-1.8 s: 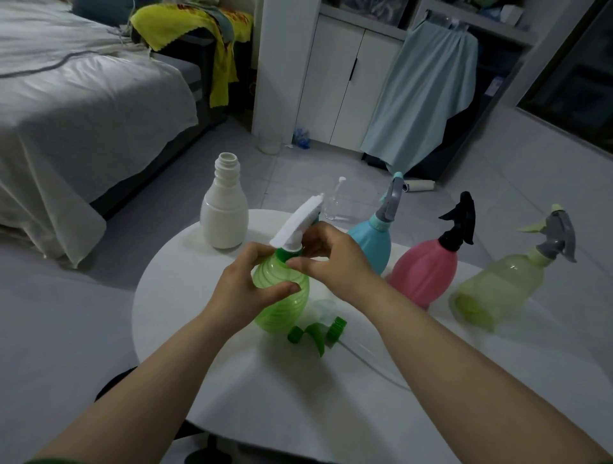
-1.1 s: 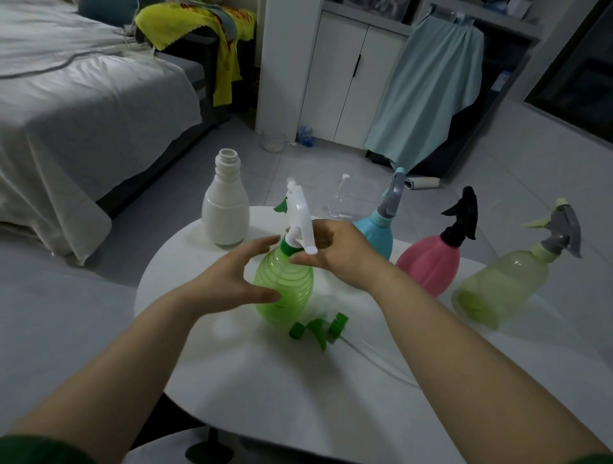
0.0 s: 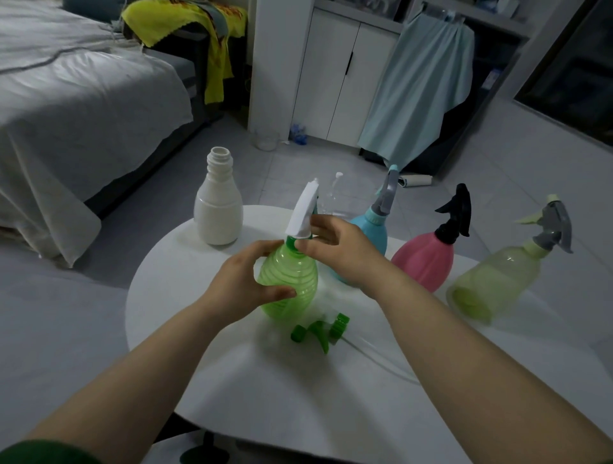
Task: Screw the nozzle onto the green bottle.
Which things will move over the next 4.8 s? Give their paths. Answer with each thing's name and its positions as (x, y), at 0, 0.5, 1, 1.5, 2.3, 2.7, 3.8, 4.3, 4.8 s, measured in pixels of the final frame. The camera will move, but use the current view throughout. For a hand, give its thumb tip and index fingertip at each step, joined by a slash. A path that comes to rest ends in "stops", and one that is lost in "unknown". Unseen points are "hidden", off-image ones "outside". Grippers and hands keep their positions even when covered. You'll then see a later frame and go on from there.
white spray nozzle: (304, 211) (304, 217) (311, 220) (315, 215) (319, 213) (314, 215) (320, 215) stops
left hand: (295, 291)/(284, 240) (303, 294)/(280, 246) (302, 292)/(281, 245) (299, 292)/(288, 238) (304, 289)/(291, 238) (297, 289)/(301, 237) (313, 288)/(290, 243) stops
right hand: (291, 242)/(300, 216) (296, 248)/(298, 227) (299, 247)/(302, 229) (293, 243)/(312, 229) (294, 244)/(312, 229) (294, 247)/(309, 231) (297, 245)/(313, 231) (293, 238)/(308, 221) (289, 241)/(308, 218)

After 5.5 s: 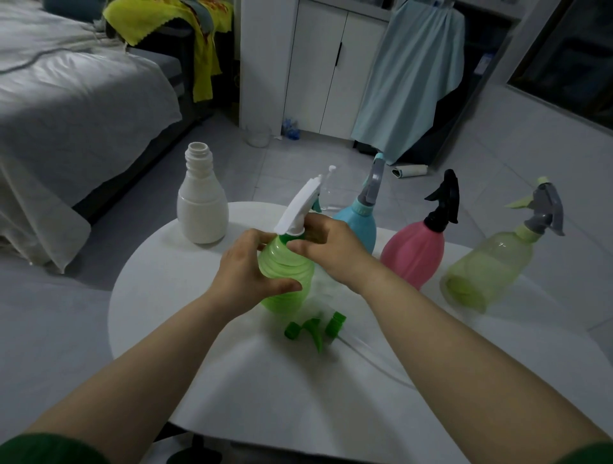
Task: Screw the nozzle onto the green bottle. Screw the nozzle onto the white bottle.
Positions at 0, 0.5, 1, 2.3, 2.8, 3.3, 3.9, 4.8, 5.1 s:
green ribbed bottle: (285, 274) (285, 277) (282, 273) (282, 217) stops
white spray nozzle: (300, 207) (299, 210) (297, 211) (299, 159) stops
white plastic bottle: (202, 200) (202, 200) (202, 200) (202, 200) (202, 200) (202, 200) (205, 202) (336, 322) (335, 321)
clear and green spray nozzle: (315, 322) (315, 322) (315, 322) (315, 322) (315, 322) (315, 324) (321, 301) outside (579, 122)
left hand: (297, 285)/(273, 240) (291, 287)/(290, 231) (299, 289)/(283, 233) (241, 289)/(235, 259) (240, 292)/(235, 263) (196, 217)/(162, 184) (219, 175)/(195, 150) (351, 306)/(358, 273) (350, 307)/(352, 278)
right hand: (285, 244)/(283, 217) (283, 248)/(278, 223) (275, 240)/(281, 224) (280, 187)/(288, 172) (311, 237)/(315, 215) (313, 329)/(325, 292) (333, 311)/(329, 305) outside/(569, 123) (549, 153)/(514, 134)

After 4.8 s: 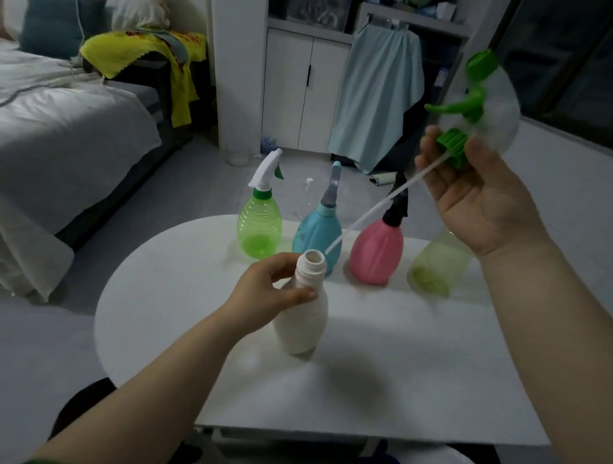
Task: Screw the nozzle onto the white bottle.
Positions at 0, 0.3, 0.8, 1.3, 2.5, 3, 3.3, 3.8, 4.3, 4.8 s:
white plastic bottle: (303, 310) (303, 310) (303, 311) (302, 310) (314, 305) (314, 306) (315, 304) (308, 301) (309, 299) (311, 297)
clear and green spray nozzle: (482, 105) (449, 125) (320, 217) (306, 219) (318, 220) (320, 222) (323, 223) (315, 214) (323, 219) (327, 217)
left hand: (314, 293)/(316, 262) (314, 296)/(311, 268) (316, 296)/(313, 267) (318, 294)/(312, 266) (329, 305)/(311, 265) (330, 305)/(311, 267) (330, 306)/(312, 266) (318, 299)/(313, 258) (319, 300)/(315, 258) (322, 296)/(310, 252)
right hand: (484, 141)/(449, 126) (439, 149)/(417, 137) (314, 252)/(316, 215) (306, 260)/(322, 232) (303, 255)/(307, 207) (315, 260)/(308, 214) (319, 262)/(306, 203) (298, 244)/(318, 209) (324, 260)/(325, 202) (306, 255)/(311, 237)

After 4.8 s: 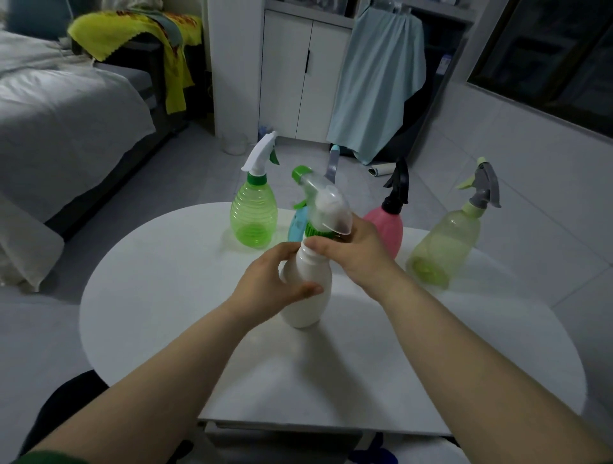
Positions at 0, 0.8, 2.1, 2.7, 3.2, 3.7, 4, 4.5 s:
white plastic bottle: (306, 286) (309, 287) (311, 288) (312, 288) (295, 271) (182, 231) (180, 199) (195, 201)
clear and green spray nozzle: (324, 202) (326, 204) (329, 205) (334, 204) (350, 214) (173, 144) (166, 119) (189, 128)
left hand: (318, 285)/(306, 240) (320, 292)/(300, 248) (318, 295)/(310, 254) (322, 298)/(314, 252) (301, 309)/(267, 240) (201, 250)/(155, 202) (199, 212)/(161, 179) (206, 218)/(174, 186)
right hand: (302, 241)/(307, 223) (307, 246)/(305, 223) (314, 241)/(310, 221) (314, 240)/(317, 223) (340, 245)/(337, 248) (304, 297)/(302, 281) stops

